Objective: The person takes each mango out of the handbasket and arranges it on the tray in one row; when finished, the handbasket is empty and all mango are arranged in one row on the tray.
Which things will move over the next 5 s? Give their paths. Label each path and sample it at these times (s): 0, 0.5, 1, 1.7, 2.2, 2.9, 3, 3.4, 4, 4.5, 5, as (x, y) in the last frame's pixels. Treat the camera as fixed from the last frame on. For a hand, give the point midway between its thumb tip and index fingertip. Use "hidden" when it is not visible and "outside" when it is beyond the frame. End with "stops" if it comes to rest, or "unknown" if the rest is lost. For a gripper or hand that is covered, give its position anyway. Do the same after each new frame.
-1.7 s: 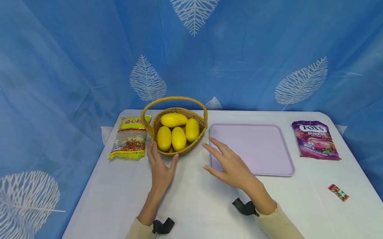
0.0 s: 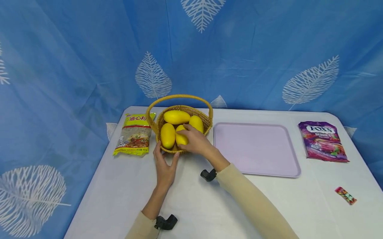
yellow mango: (183, 136) (182, 135) (183, 134) (188, 130) (220, 128) (228, 136) (228, 136) (227, 140) (228, 140) stops
right hand: (178, 139) (179, 138) (180, 137) (187, 135) (223, 135) (230, 139) (229, 139) (228, 142) (231, 142) (223, 137) (195, 133)

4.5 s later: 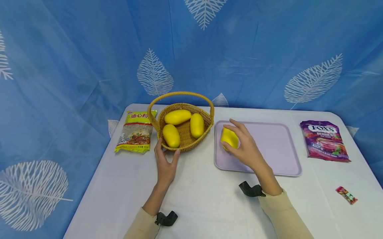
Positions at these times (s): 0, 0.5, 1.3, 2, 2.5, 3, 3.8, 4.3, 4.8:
yellow mango: (197, 125) (197, 125) (188, 125) (186, 126) (186, 127) (186, 127) (198, 129) (238, 119) (251, 133)
right hand: (225, 135) (196, 130) (187, 128) (183, 126) (183, 127) (183, 128) (196, 139) (238, 127) (250, 140)

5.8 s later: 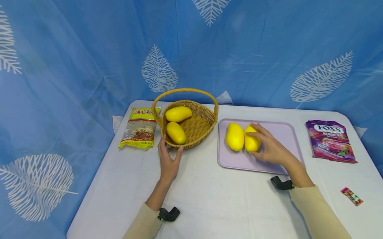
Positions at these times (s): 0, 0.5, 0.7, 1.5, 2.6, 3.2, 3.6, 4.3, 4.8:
yellow mango: (176, 133) (176, 133) (176, 133) (176, 133) (175, 132) (176, 132) (179, 127) (181, 120) (212, 108)
right hand: (251, 145) (250, 143) (244, 139) (192, 136) (172, 136) (174, 135) (176, 131) (181, 127) (213, 117)

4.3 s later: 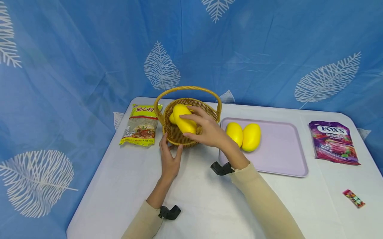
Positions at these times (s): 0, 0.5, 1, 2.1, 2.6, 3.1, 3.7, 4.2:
yellow mango: (184, 119) (217, 108) (264, 118) (269, 137) stops
right hand: (184, 126) (218, 118) (264, 122) (268, 139) (267, 140) (268, 139) (240, 131) (202, 135)

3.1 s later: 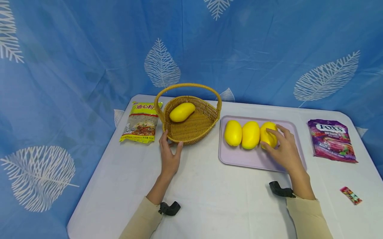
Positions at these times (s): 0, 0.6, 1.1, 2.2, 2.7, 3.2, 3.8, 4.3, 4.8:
yellow mango: (182, 112) (182, 112) (182, 112) (180, 114) (182, 116) (181, 116) (187, 118) (192, 120) (224, 112)
right hand: (267, 137) (240, 128) (202, 133) (176, 117) (178, 123) (178, 122) (182, 124) (189, 128) (221, 124)

